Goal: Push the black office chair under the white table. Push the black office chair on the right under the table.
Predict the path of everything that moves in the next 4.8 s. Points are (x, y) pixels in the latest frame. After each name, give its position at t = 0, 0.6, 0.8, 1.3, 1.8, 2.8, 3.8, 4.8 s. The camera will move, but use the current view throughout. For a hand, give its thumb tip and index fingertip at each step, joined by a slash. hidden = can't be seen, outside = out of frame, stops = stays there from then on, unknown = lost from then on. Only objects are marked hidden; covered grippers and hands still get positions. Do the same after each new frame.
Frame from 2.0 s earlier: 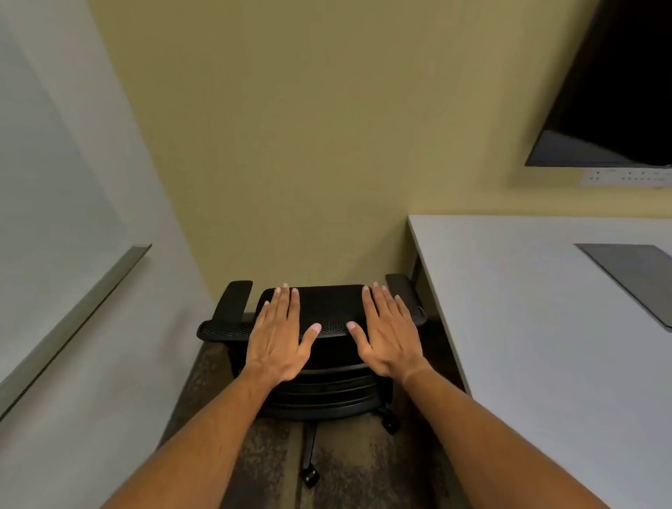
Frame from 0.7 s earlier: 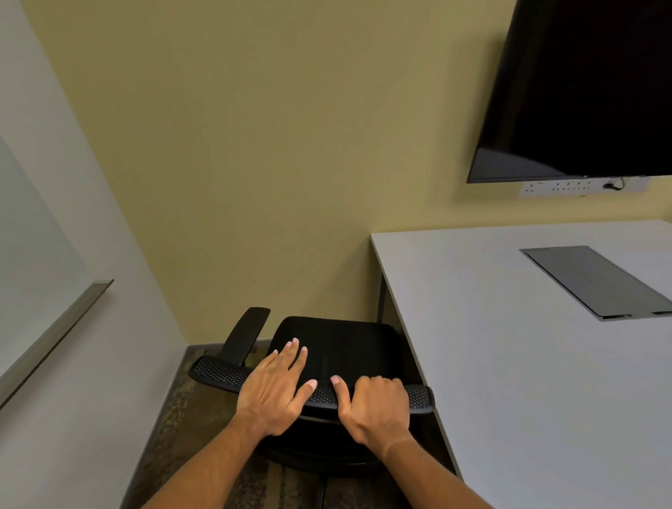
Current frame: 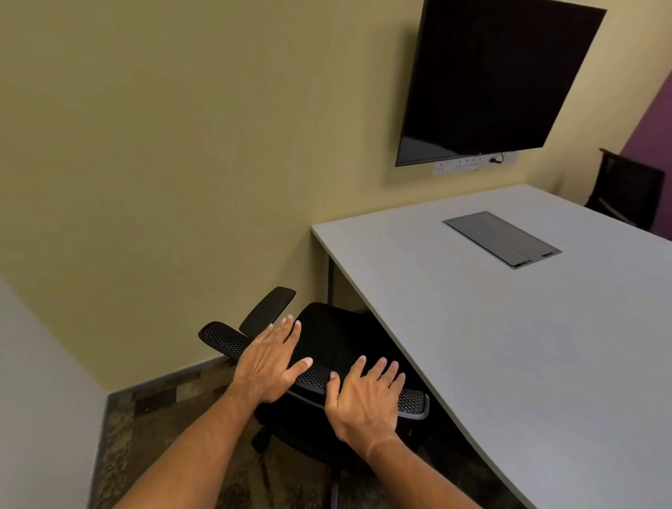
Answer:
black mesh-back office chair: (320, 394) (323, 354) (325, 345) (323, 302) (327, 278) (327, 261) (346, 320) (346, 320)
left hand: (310, 355)/(296, 317) (316, 316)/(311, 292) (322, 305)/(317, 282) (329, 273)/(326, 252) (334, 256)/(334, 236) (335, 241)/(336, 225) (450, 281)/(454, 248) outside
right hand: (337, 373)/(368, 354) (329, 332)/(356, 313) (335, 320)/(362, 307) (333, 286)/(364, 278) (332, 267)/(363, 261) (332, 249)/(357, 242) (456, 293)/(504, 278) unknown

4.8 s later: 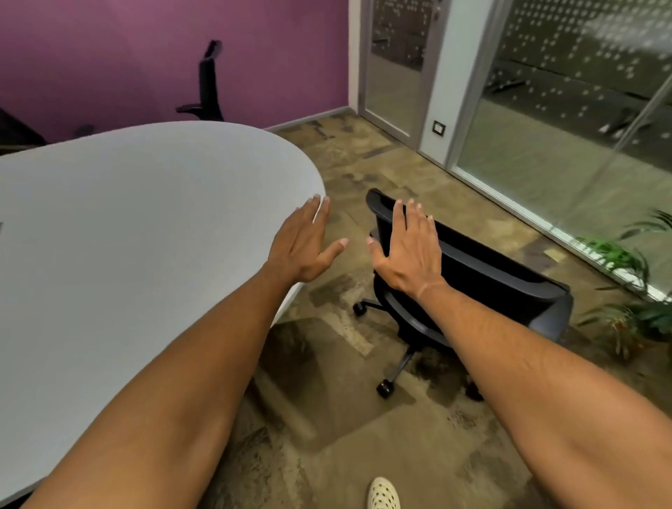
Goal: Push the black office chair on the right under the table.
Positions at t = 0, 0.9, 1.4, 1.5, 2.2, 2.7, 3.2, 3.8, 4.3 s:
black office chair with grey handle: (457, 294) (441, 268) (429, 277) (427, 277) (417, 319) (392, 346) (365, 371) (315, 374) (280, 371)
left hand: (345, 236)/(325, 196) (414, 217)/(417, 189) (408, 228)/(403, 212) (404, 232)/(398, 216) (374, 277)/(357, 263) (363, 321)/(328, 299) (336, 360)/(292, 337) (289, 349)/(226, 338) (259, 337)/(192, 327)
right hand: (370, 239)/(401, 202) (441, 235)/(464, 239) (441, 247)/(465, 244) (438, 250)/(461, 246) (421, 290)/(433, 269) (422, 322)/(411, 286) (386, 340)/(374, 303) (316, 338)/(312, 288) (279, 325)/(278, 266)

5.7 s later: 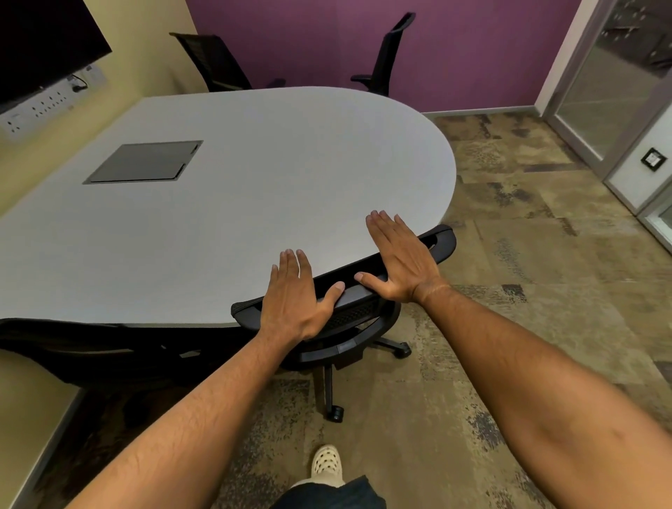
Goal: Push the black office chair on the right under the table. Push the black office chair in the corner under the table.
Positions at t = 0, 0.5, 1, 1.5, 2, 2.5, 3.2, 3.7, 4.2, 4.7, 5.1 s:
black office chair with grey handle: (344, 315) (423, 51) stops
left hand: (340, 282)/(298, 248) (376, 226)/(351, 182) (447, 159)/(430, 117) (536, 107)/(515, 72) (552, 66)/(531, 40) (526, 33)/(507, 13) (492, 14)/(474, 1) (444, 6)/outside (412, 16)/(395, 13) (396, 29)/(384, 33) (402, 28)/(390, 32)
right hand: (355, 271)/(372, 218) (392, 221)/(417, 170) (463, 163)/(501, 118) (548, 113)/(583, 72) (565, 69)/(590, 36) (537, 36)/(552, 11) (498, 18)/outside (452, 11)/outside (420, 13)/(413, 1) (406, 17)/(394, 17) (411, 17)/(400, 22)

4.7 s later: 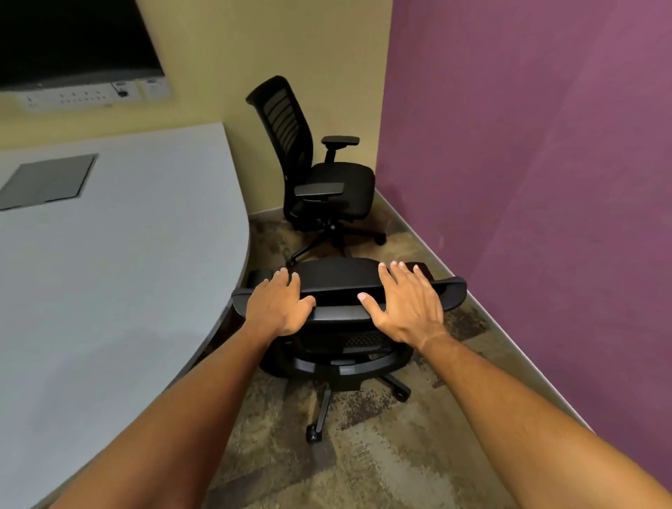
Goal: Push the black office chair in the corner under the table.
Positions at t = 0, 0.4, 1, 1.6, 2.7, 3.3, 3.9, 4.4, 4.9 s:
black office chair with grey handle: (338, 327) (343, 338) (358, 381) (364, 387) (306, 396) (313, 389) (350, 358) (392, 329) (387, 322)
left hand: (310, 293)/(295, 273) (313, 307)/(293, 285) (340, 379)/(306, 367) (378, 397)/(332, 395) (320, 404)/(262, 405) (336, 377)/(292, 388) (395, 323)/(371, 349) (455, 276)/(445, 311) (448, 262)/(435, 295)
right hand: (364, 293)/(386, 263) (373, 308)/(392, 284) (413, 370)/(419, 328) (436, 353)/(421, 313) (359, 341)/(342, 323) (360, 315)/(350, 303) (406, 278)/(406, 272) (449, 254)/(448, 248) (445, 242)/(408, 235)

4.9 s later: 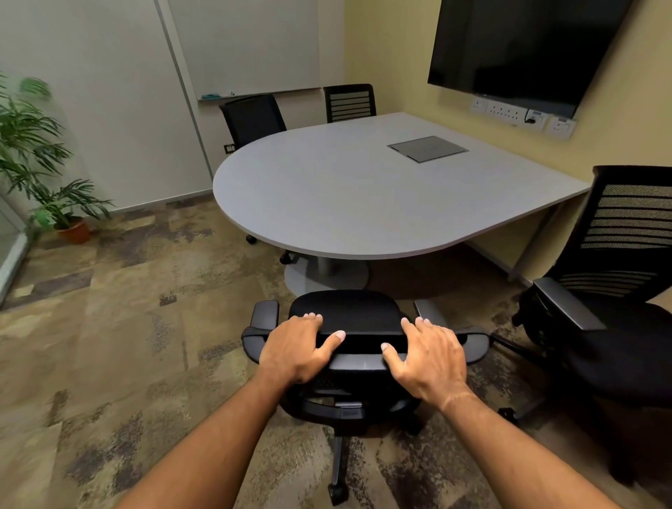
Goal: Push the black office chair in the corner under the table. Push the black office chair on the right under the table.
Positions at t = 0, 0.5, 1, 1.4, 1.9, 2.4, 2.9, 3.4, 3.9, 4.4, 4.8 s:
black office chair with grey handle: (352, 369) (388, 341) (407, 313) (411, 299) (427, 275) (433, 261) (426, 253) (422, 254) (428, 255) (474, 215) (474, 215)
left hand: (342, 330)/(317, 337) (391, 303)/(360, 293) (414, 270)/(377, 250) (422, 253)/(386, 236) (441, 228)/(398, 217) (447, 212)/(405, 204) (433, 203)/(392, 197) (432, 203)/(395, 194) (452, 200)/(424, 182) (544, 186)/(524, 165) (586, 173)/(569, 154)
right hand: (387, 343)/(408, 322) (432, 306)/(440, 304) (445, 274)/(451, 253) (449, 256)/(457, 236) (460, 230)/(462, 211) (463, 213)/(463, 194) (451, 205)/(453, 186) (449, 207)/(455, 186) (469, 203)/(480, 180) (559, 196)/(582, 176) (595, 184)/(623, 166)

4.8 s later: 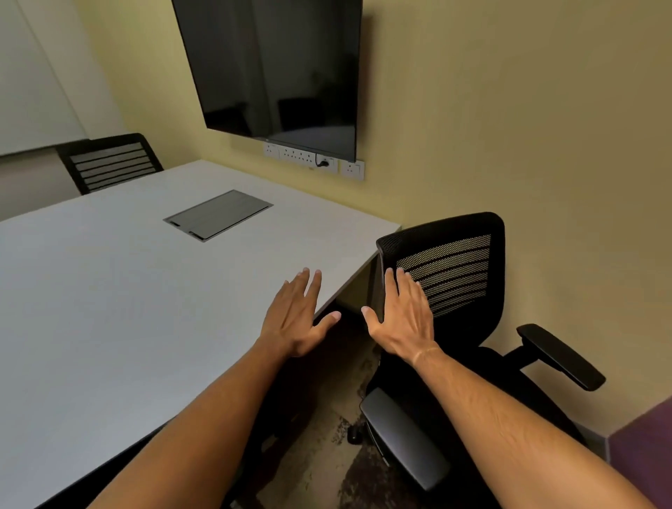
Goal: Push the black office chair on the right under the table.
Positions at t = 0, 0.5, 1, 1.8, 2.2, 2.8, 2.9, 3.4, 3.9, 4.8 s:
black mesh-back office chair: (467, 352) (467, 352) (468, 340) (440, 361) (428, 384) (452, 431) (455, 440) (460, 449) (460, 449) (425, 417)
left hand: (339, 308)/(318, 265) (341, 255)/(332, 231) (348, 250)/(341, 232) (346, 272)/(340, 252) (365, 321)/(357, 289) (408, 385)/(405, 337) (408, 398)/(406, 347) (425, 399)/(416, 363) (451, 407)/(420, 414) (435, 409)/(408, 436)
right hand: (364, 306)/(392, 267) (363, 255)/(390, 234) (372, 240)/(385, 229) (345, 287)/(356, 277) (361, 362)/(374, 337) (433, 454)/(467, 474) (450, 452)/(474, 481) outside (594, 486)/outside (535, 418)/(543, 407)

